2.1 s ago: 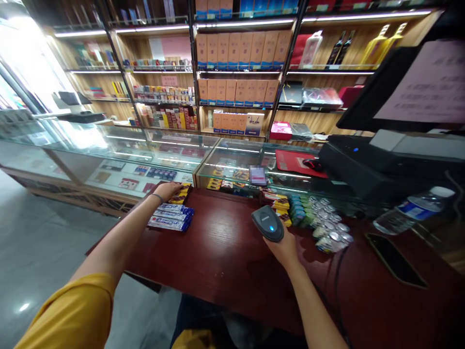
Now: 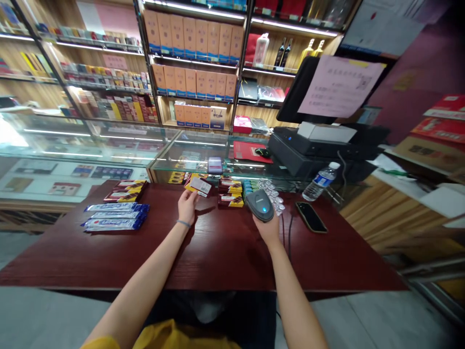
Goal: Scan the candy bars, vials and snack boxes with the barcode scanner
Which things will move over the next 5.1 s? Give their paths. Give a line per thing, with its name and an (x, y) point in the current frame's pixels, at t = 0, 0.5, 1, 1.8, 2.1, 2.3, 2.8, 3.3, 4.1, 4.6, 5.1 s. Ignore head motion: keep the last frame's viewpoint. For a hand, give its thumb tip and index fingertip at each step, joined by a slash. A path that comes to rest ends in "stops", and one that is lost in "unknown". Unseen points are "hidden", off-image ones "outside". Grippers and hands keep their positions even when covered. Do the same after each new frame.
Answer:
gray barcode scanner: (260, 206) (272, 208) (272, 209) (243, 204) (222, 203) (219, 205) (221, 205) (229, 201) (243, 208) (231, 220) (249, 213)
red and yellow snack box: (199, 186) (232, 195) (235, 197) hidden hidden hidden hidden hidden hidden hidden hidden
red and yellow snack box: hidden hidden hidden hidden hidden (128, 190) (128, 191) (126, 187) (199, 186) stops
left hand: (197, 191)/(196, 190) (230, 198)/(233, 194) (236, 204)/(241, 202) (172, 194)/(175, 186) (131, 194)/(136, 186) (126, 196)/(133, 191) (122, 201)/(133, 194) (128, 191)/(135, 188) (199, 192)/(195, 191) stops
right hand: (253, 214)/(260, 202) (259, 214)/(268, 204) (260, 214)/(268, 205) (236, 214)/(243, 202) (217, 214)/(223, 199) (215, 214)/(220, 199) (216, 214)/(222, 199) (223, 211)/(231, 197) (239, 218)/(244, 204) (234, 229)/(233, 217) (244, 221)/(249, 210)

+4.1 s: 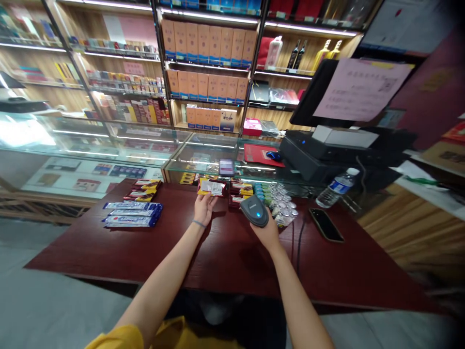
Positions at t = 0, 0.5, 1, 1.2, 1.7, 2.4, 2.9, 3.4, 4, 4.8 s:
gray barcode scanner: (255, 211) (243, 223) (261, 217) (276, 214) (289, 214) (287, 215) (258, 208) (228, 204) (230, 206) (235, 204)
red and yellow snack box: (211, 188) (208, 187) (210, 188) (216, 188) (246, 198) (247, 200) hidden hidden hidden hidden
red and yellow snack box: hidden hidden hidden hidden hidden hidden hidden hidden (146, 186) (159, 172)
left hand: (211, 193)/(207, 193) (208, 193)/(205, 193) (210, 194)/(206, 194) (214, 192)/(212, 190) (243, 202)/(246, 199) (245, 207)/(251, 201) (205, 203)/(208, 194) (149, 194)/(154, 187) (147, 189)/(152, 185) (154, 174)/(154, 172)
right hand: (250, 221)/(256, 207) (245, 233)/(244, 220) (256, 225)/(261, 214) (265, 220)/(270, 211) (276, 221)/(282, 212) (277, 223)/(287, 211) (251, 217)/(258, 206) (226, 215)/(231, 199) (227, 216)/(231, 202) (231, 213)/(236, 200)

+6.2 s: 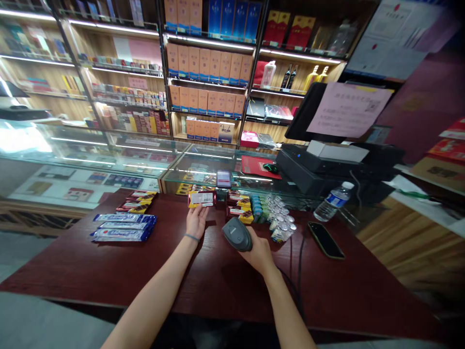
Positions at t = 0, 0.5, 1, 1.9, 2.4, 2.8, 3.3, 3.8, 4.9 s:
gray barcode scanner: (237, 235) (265, 222) (280, 227) (255, 219) (228, 216) (227, 218) (230, 219) (238, 220) (242, 238)
red and yellow snack box: (201, 199) (219, 197) (246, 212) hidden hidden hidden hidden hidden hidden
red and yellow snack box: hidden hidden hidden hidden (140, 201) (137, 201) (139, 202) (171, 190) (209, 199)
left hand: (201, 205)/(198, 203) (217, 201)/(216, 196) (245, 216)/(244, 211) (189, 207)/(188, 200) (141, 206)/(144, 201) (138, 208)/(142, 204) (134, 209)/(139, 206) (166, 192)/(168, 187) (208, 206)/(205, 207)
right hand: (240, 245)/(240, 232) (258, 232)/(266, 218) (272, 234)/(279, 222) (249, 229)/(256, 217) (224, 228)/(229, 213) (223, 227)/(228, 215) (225, 228)/(232, 214) (234, 230)/(239, 215) (244, 247)/(246, 234)

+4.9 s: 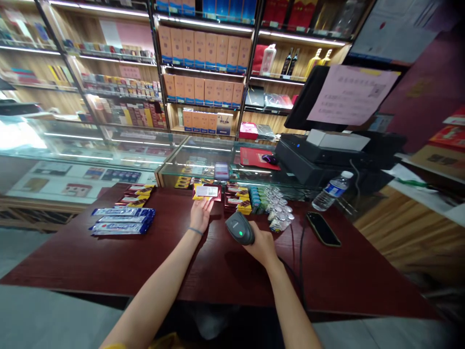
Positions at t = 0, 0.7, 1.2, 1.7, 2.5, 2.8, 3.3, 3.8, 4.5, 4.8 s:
gray barcode scanner: (240, 229) (268, 223) (270, 224) (267, 223) (219, 212) (222, 215) (222, 213) (235, 209) (259, 218) (246, 222)
red and yellow snack box: (207, 192) (240, 193) (242, 193) (240, 194) hidden hidden hidden hidden hidden hidden
red and yellow snack box: hidden hidden hidden hidden (139, 191) (141, 191) (139, 190) (164, 173) (213, 187) (212, 187)
left hand: (206, 199)/(203, 199) (236, 196)/(236, 191) (239, 195)/(243, 198) (230, 197)/(235, 192) (135, 193)/(140, 188) (138, 195)/(144, 188) (138, 193)/(139, 191) (159, 174)/(160, 173) (214, 194)/(210, 192) (213, 194)/(208, 192)
right hand: (242, 238)/(244, 226) (263, 229)/(270, 219) (264, 228)/(271, 219) (262, 230)/(270, 219) (216, 222)/(219, 211) (218, 223)/(221, 213) (218, 222)/(222, 213) (230, 218)/(237, 203) (256, 228)/(260, 216) (248, 232)/(249, 218)

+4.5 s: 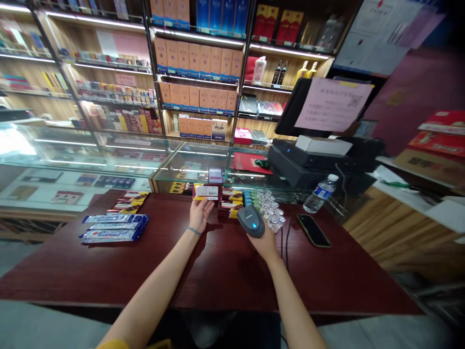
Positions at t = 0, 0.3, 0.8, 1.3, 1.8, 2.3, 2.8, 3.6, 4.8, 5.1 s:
gray barcode scanner: (251, 221) (239, 226) (245, 226) (262, 222) (264, 223) (249, 219) (215, 214) (215, 215) (243, 218) (241, 225)
red and yellow snack box: (206, 192) (205, 192) (206, 192) (232, 202) (235, 207) hidden hidden hidden hidden hidden
red and yellow snack box: hidden hidden hidden hidden hidden hidden (135, 197) (140, 197) (196, 194) (201, 197)
left hand: (207, 199)/(203, 197) (206, 198)/(202, 197) (206, 198)/(201, 199) (232, 206)/(234, 204) (234, 214)/(241, 210) (200, 208)/(205, 199) (136, 203)/(140, 194) (148, 200)/(140, 194) (181, 195)/(201, 189) (186, 198)/(205, 191)
right hand: (248, 231)/(252, 220) (240, 235)/(242, 222) (244, 234)/(247, 222) (255, 228)/(265, 216) (256, 228)/(266, 217) (245, 228)/(250, 217) (213, 225)/(217, 211) (213, 224)/(215, 215) (241, 227)/(245, 215) (242, 234)/(244, 221)

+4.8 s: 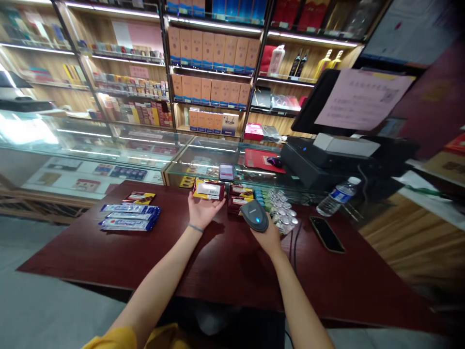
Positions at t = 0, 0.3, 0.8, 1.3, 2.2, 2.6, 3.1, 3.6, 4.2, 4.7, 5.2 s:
gray barcode scanner: (254, 216) (252, 224) (252, 227) (268, 221) (281, 220) (278, 220) (242, 214) (221, 217) (221, 218) (227, 215) (245, 212)
red and yellow snack box: (209, 190) (213, 193) (214, 193) (221, 188) (247, 193) (247, 193) hidden hidden hidden hidden hidden
red and yellow snack box: (139, 198) (139, 198) (139, 198) (139, 198) (139, 198) (139, 198) (139, 198) (142, 198) (147, 195) (153, 184) (200, 187)
left hand: (194, 190)/(213, 185) (198, 193)/(217, 187) (196, 193)/(216, 188) (224, 193)/(220, 187) (244, 195)/(246, 193) (239, 194)/(244, 192) (168, 191)/(172, 187) (138, 198)/(144, 195) (148, 200)/(152, 193) (156, 186)/(157, 186) (196, 190)/(195, 192)
right hand: (252, 226)/(257, 213) (252, 233)/(255, 219) (252, 236)/(254, 224) (260, 229)/(268, 217) (269, 225)/(280, 214) (267, 225)/(278, 214) (235, 225)/(242, 211) (217, 228)/(220, 216) (217, 228)/(221, 217) (222, 226)/(226, 214) (239, 222)/(247, 208)

